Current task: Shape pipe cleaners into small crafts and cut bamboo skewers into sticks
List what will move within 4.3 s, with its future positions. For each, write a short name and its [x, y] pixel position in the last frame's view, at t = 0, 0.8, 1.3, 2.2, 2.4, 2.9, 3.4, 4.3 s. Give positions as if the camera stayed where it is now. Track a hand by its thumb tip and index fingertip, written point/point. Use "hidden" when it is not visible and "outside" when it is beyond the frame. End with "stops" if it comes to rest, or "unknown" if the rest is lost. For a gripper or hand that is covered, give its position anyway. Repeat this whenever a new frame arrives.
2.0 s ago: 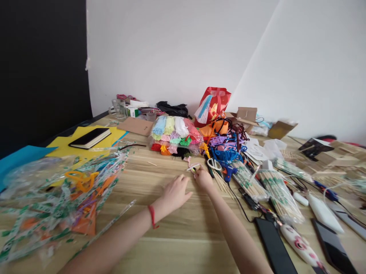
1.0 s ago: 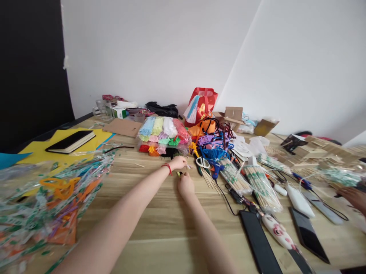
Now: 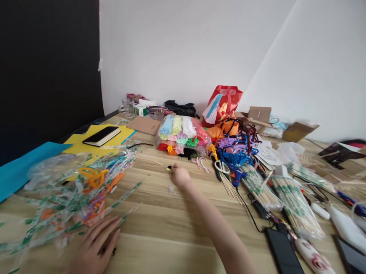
yellow and black pipe cleaner piece: [169, 168] [171, 177] [215, 194] [184, 183] [213, 185] [186, 185] [189, 187] [204, 181]
left hand: [118, 237]/[125, 223] [118, 191]/[122, 186] [136, 220]/[145, 210] [139, 240]/[144, 233] stops
right hand: [175, 174]/[173, 174] [177, 179]/[174, 180] [217, 202]/[216, 202] [189, 186]/[186, 188] [212, 187]/[209, 188] [189, 191]/[185, 190] [191, 194]/[188, 192] [205, 188]/[203, 188]

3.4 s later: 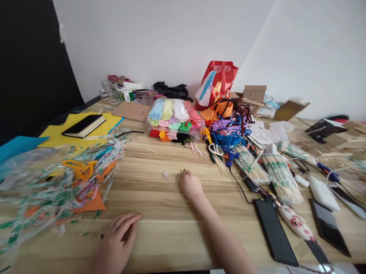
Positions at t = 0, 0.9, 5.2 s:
yellow and black pipe cleaner piece: [183, 171] [198, 165] [164, 172]
small ball of fluff: [165, 174] [165, 174] [157, 175]
right hand: [185, 178]/[182, 176] [198, 171]/[196, 171] [164, 182]/[163, 179]

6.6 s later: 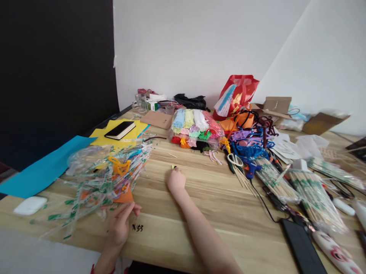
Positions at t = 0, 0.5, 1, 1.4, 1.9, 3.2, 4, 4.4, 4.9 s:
yellow and black pipe cleaner piece: [174, 167] [157, 161] [164, 162] [169, 162] [186, 180] [159, 183] [187, 183] [224, 178] [169, 182]
left hand: [133, 206]/[138, 208] [133, 205]/[138, 208] [139, 205]/[143, 209] [142, 205]/[145, 210] [144, 204]/[146, 210] [148, 204]/[148, 209] stops
right hand: [176, 174]/[175, 173] [159, 168]/[159, 165] unknown

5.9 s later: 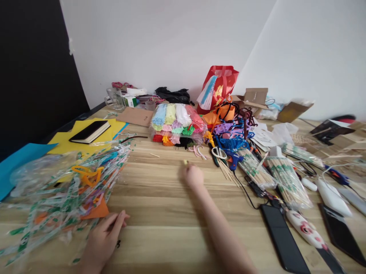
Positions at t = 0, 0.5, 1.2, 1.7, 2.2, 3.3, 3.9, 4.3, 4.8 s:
yellow and black pipe cleaner piece: [186, 162] [175, 161] [198, 163] [170, 166] [181, 175] [164, 188] [147, 191] [182, 174] [122, 189]
left hand: [125, 215]/[127, 220] [125, 215]/[127, 219] [126, 216]/[127, 218] [125, 216]/[126, 220] [127, 217]/[127, 219] [126, 217]/[128, 220] [126, 217]/[128, 221] [125, 219]/[128, 223] [117, 218]/[119, 228]
right hand: [188, 170]/[188, 170] [176, 167]/[176, 167] [201, 167]/[200, 168] [171, 174]/[171, 170] [182, 185]/[181, 183] [165, 200]/[166, 191] [152, 197]/[149, 196] [187, 179]/[182, 178] [125, 196]/[124, 196]

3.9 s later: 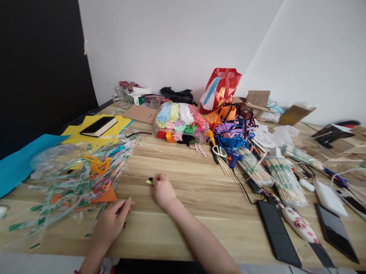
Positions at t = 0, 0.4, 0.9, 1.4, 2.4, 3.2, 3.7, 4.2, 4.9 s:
yellow and black pipe cleaner piece: [150, 181] [183, 168] [127, 178] [140, 188] [132, 172] [122, 167] stops
left hand: [131, 202]/[132, 206] [130, 203]/[132, 207] [124, 202]/[125, 211] [121, 200]/[125, 206] [122, 200]/[126, 207] [131, 202]/[133, 206] [164, 201]/[167, 196] [189, 214]/[194, 197] [198, 179]/[200, 168]
right hand: [155, 187]/[152, 186] [188, 173]/[183, 172] [130, 185]/[129, 185] [146, 186]/[141, 188] [139, 168]/[131, 171] [188, 159]/[184, 161] [160, 181]/[170, 166] [206, 159]/[204, 159] [226, 162]/[218, 167]

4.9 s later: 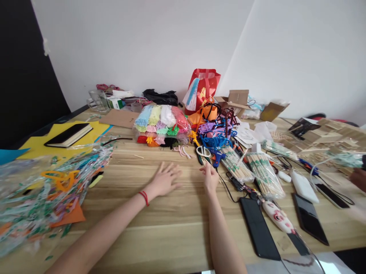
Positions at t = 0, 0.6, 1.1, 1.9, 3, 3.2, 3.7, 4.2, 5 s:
short bamboo stick: hidden hidden hidden hidden [166, 179] [166, 179] [166, 179] [166, 179] [159, 174]
short bamboo stick: hidden hidden hidden hidden [172, 171] [172, 171] [172, 171] [172, 171] [163, 172]
short bamboo stick: hidden hidden hidden hidden [177, 168] [177, 168] [177, 168] [177, 168] [167, 173]
short bamboo stick: hidden hidden hidden hidden [183, 175] [183, 175] [181, 172] [177, 175] [165, 177]
longer bamboo stick: hidden hidden hidden hidden [192, 177] [192, 177] [190, 170] [186, 168] [184, 164]
left hand: [180, 184]/[183, 172] [157, 165]/[156, 154] [160, 174]/[165, 169] [160, 180]/[166, 175] [159, 180]/[166, 175] [159, 180]/[166, 175] [160, 179]/[166, 174] [161, 180]/[165, 172] [162, 183]/[170, 176]
right hand: [208, 164]/[201, 169] [177, 176]/[180, 165] [194, 170]/[194, 163] [205, 170]/[205, 170] [205, 172]/[208, 172] [209, 173]/[209, 172] [193, 175]/[195, 172] [183, 171]/[191, 162] [170, 163]/[168, 157]

